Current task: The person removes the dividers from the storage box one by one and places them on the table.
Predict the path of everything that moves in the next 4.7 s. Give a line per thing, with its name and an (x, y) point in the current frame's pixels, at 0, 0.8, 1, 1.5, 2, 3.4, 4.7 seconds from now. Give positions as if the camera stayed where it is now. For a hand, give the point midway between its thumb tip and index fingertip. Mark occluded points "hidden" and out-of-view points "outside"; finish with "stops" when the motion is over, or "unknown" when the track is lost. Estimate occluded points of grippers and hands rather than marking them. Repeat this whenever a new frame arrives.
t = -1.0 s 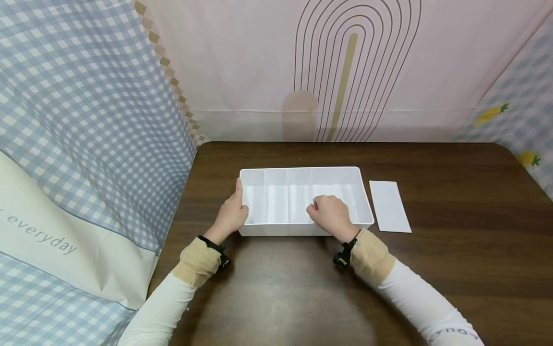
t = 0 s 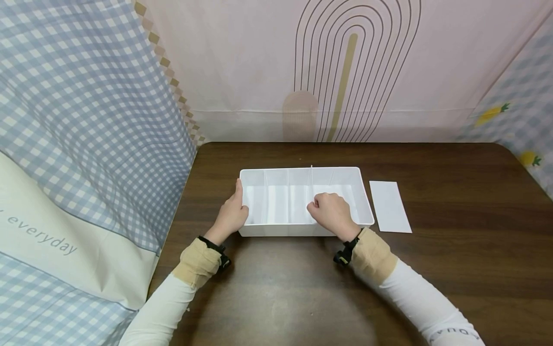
white plastic divider: (312, 187) (313, 186) (313, 185) (313, 184) (314, 183) (316, 182) (326, 183)
right hand: (320, 208) (321, 206) (321, 205) (321, 202) (323, 200) (328, 194) (343, 191)

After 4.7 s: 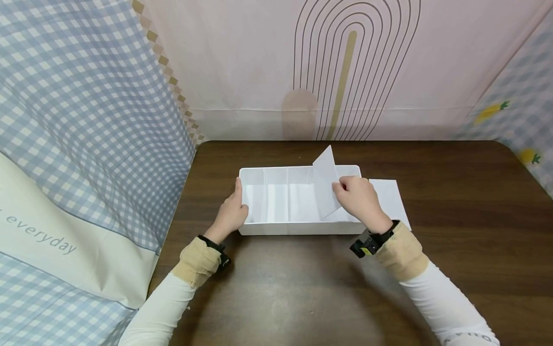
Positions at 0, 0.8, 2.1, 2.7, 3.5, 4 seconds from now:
white plastic divider: (326, 182) (340, 179) (367, 176) (376, 175) (385, 177) (392, 179)
right hand: (343, 189) (357, 187) (381, 179) (392, 179) (401, 183) (409, 183)

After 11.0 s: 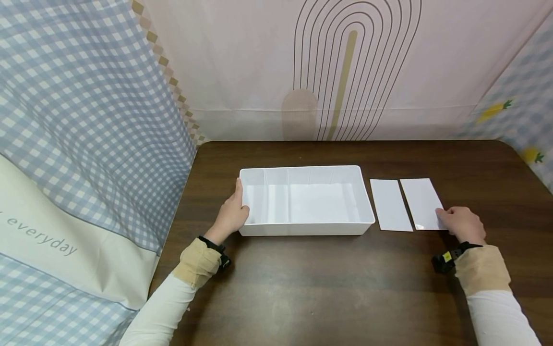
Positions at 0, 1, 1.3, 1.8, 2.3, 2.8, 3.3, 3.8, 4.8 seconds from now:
right hand: (443, 217) (442, 219) (443, 219) (443, 219) (444, 216) (439, 208) (434, 202) (430, 199) (424, 196)

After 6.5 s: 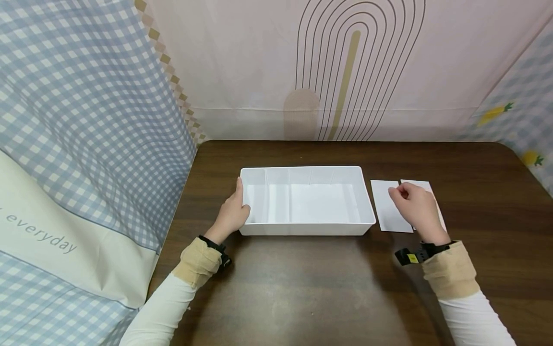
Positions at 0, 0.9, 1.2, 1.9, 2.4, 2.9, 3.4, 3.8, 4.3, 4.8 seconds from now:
right hand: (395, 194) (381, 195) (376, 196) (366, 200) (357, 201) (347, 204) (339, 207) (334, 209) (329, 209) (321, 211)

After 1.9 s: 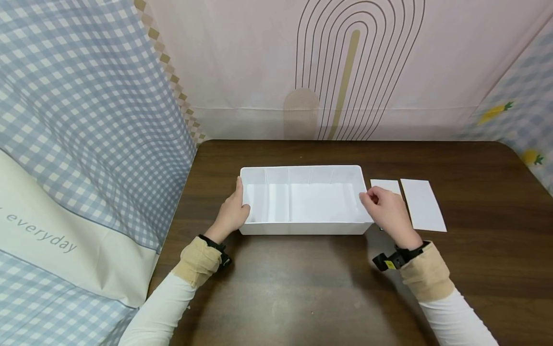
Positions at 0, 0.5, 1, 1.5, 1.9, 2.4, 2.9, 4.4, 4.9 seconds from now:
right hand: (366, 199) (356, 201) (347, 204) (338, 206) (334, 208) (329, 209) (321, 210) (302, 209) (296, 209)

